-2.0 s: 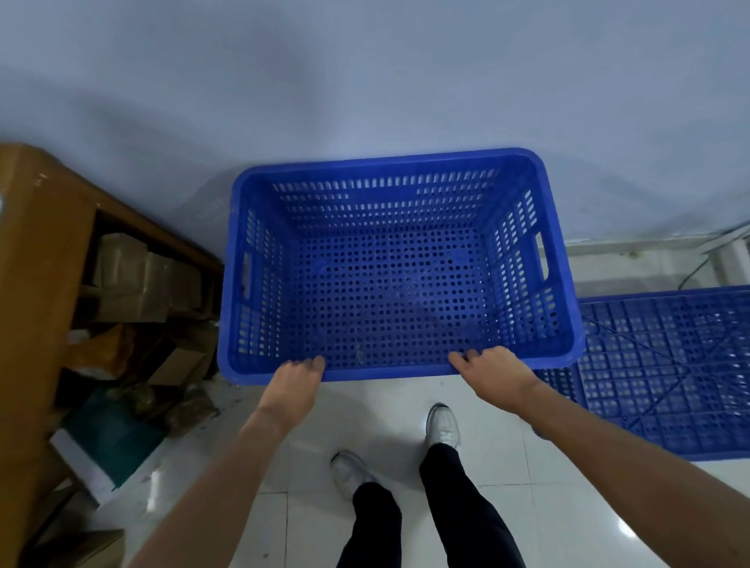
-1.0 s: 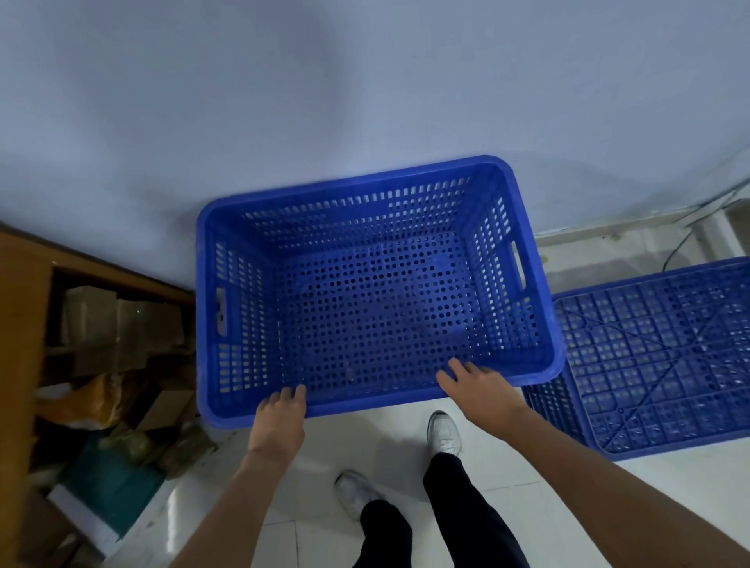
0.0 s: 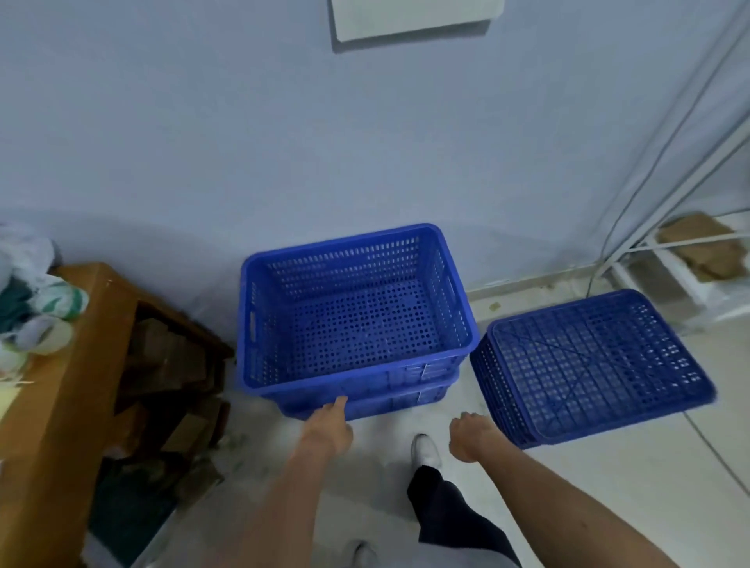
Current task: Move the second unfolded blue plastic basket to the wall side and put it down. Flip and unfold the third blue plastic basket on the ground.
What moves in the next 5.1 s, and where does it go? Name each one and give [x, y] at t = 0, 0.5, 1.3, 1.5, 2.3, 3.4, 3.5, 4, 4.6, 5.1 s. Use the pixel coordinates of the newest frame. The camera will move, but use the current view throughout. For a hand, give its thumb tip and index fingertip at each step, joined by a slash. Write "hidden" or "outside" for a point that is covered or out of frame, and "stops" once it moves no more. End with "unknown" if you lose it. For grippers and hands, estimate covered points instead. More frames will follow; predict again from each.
blue plastic basket: [589, 367] [589, 367] [589, 367] [589, 367] [589, 367] [588, 378] [592, 388] [627, 447] [666, 508] [665, 489]
left hand: [346, 424]/[341, 394] [383, 490]/[384, 467] [581, 473]/[572, 447] [583, 444]/[579, 426] [540, 324]/[535, 323] [513, 337]/[514, 332] [516, 347]/[517, 341] [544, 395]/[544, 390] [575, 447]/[576, 440] [571, 436]/[570, 437]
right hand: [456, 434]/[460, 422] [496, 529]/[502, 509] outside [720, 563]/[712, 554] [611, 426]/[610, 430] [609, 445]/[617, 453] [617, 461]/[625, 468] [657, 537]/[663, 545] outside outside

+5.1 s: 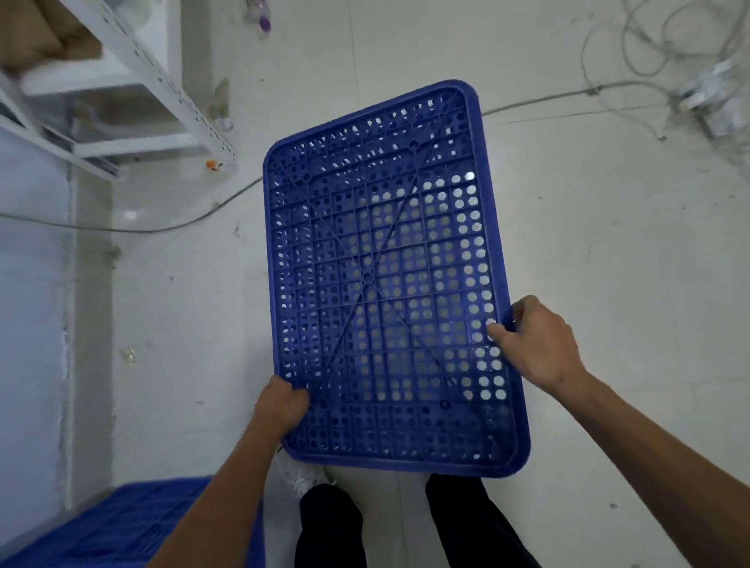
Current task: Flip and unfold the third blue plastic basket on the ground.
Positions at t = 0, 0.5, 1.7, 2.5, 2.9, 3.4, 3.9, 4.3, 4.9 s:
blue plastic basket: [387, 281] [337, 286] [289, 289] [392, 288] [406, 278] [379, 291] [353, 306] [355, 310] [344, 314]
left hand: [302, 394]/[301, 399] [289, 360]/[298, 366] [184, 378]/[177, 379] [303, 375]/[306, 357] [314, 359]/[318, 348] [296, 373]/[301, 363] [256, 344]/[257, 359] [256, 376]/[245, 382] [237, 368]/[225, 370]
right hand: [490, 320]/[512, 320] [360, 337]/[379, 341] [348, 321]/[374, 327] [510, 315]/[486, 335] [531, 311]/[514, 360] [389, 368]/[405, 370] [268, 398]/[290, 396] [278, 401]/[308, 397] [422, 292]/[438, 277]

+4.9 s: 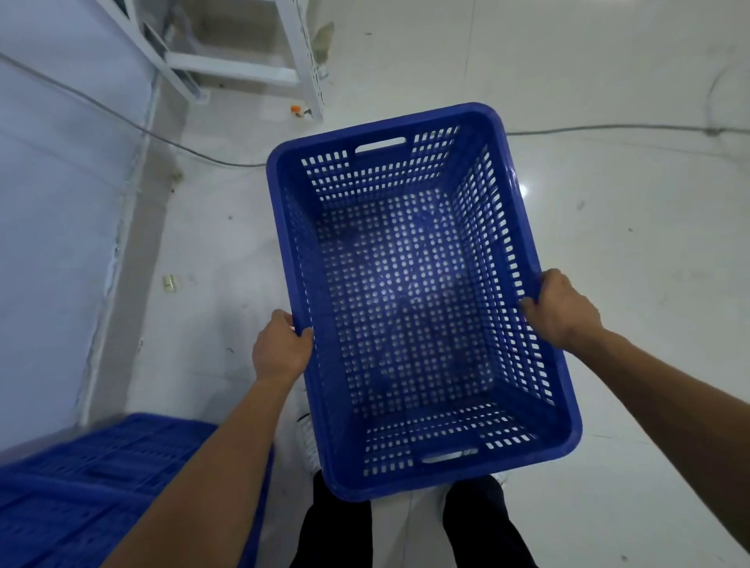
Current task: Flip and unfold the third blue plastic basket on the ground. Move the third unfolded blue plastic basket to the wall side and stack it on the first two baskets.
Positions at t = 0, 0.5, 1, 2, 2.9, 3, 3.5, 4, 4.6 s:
left hand: [307, 326]/[294, 325] [311, 318]/[295, 306] [310, 315]/[295, 304] unknown

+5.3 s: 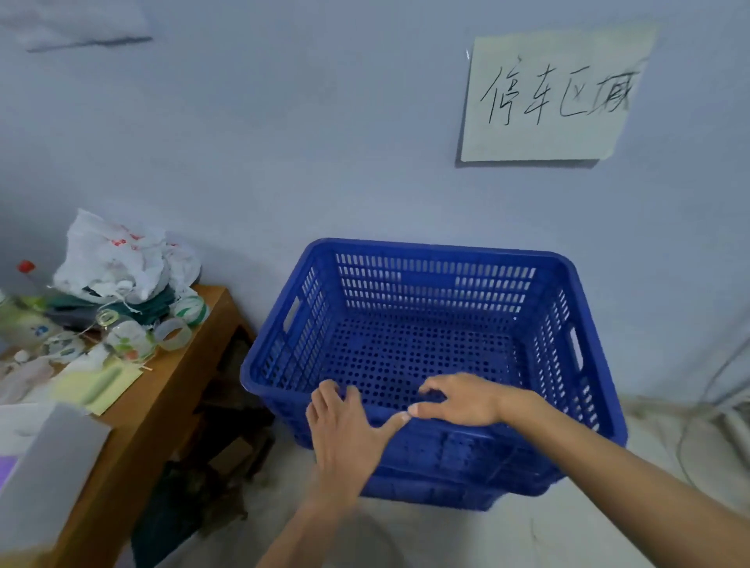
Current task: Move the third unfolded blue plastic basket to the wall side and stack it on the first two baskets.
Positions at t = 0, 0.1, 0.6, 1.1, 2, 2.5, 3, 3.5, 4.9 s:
blue plastic basket: [431, 357] [435, 355] [434, 348] [427, 335] [424, 331] [425, 328] [415, 325] [411, 319] [424, 327]
left hand: [405, 408]/[353, 410] [401, 416]/[353, 408] [352, 413]/[339, 407] [359, 397]/[341, 394] [361, 391]/[348, 396] [361, 392]/[352, 382] [362, 393]/[352, 383] [356, 418]/[351, 383] [305, 497]/[301, 473]
right hand: [409, 410]/[420, 397] [417, 448]/[440, 435] [473, 444]/[480, 423] [473, 404]/[478, 383] [473, 401]/[482, 385] [472, 400]/[481, 384] [479, 405]/[483, 386] [474, 405]/[480, 382] [475, 519]/[490, 489]

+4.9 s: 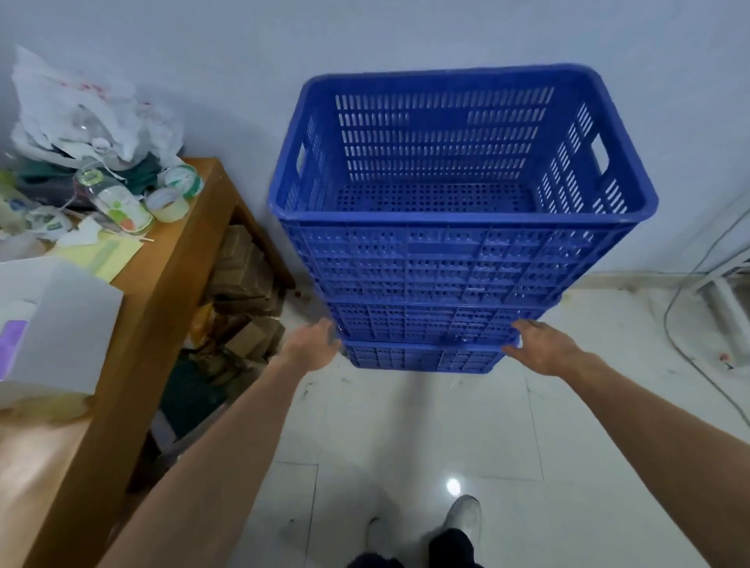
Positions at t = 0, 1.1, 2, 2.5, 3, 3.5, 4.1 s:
left hand: [337, 337]/[329, 321] [340, 321]/[332, 313] [348, 323]/[336, 323] [350, 326]/[340, 325] [344, 327]/[332, 327] [344, 323]/[328, 320] [360, 332]/[354, 339]
right hand: [501, 345]/[513, 323] [506, 332]/[521, 335] [533, 328]/[541, 318] [544, 320]/[547, 312] [537, 331]/[541, 322] [539, 326]/[542, 323] [507, 364]/[525, 363]

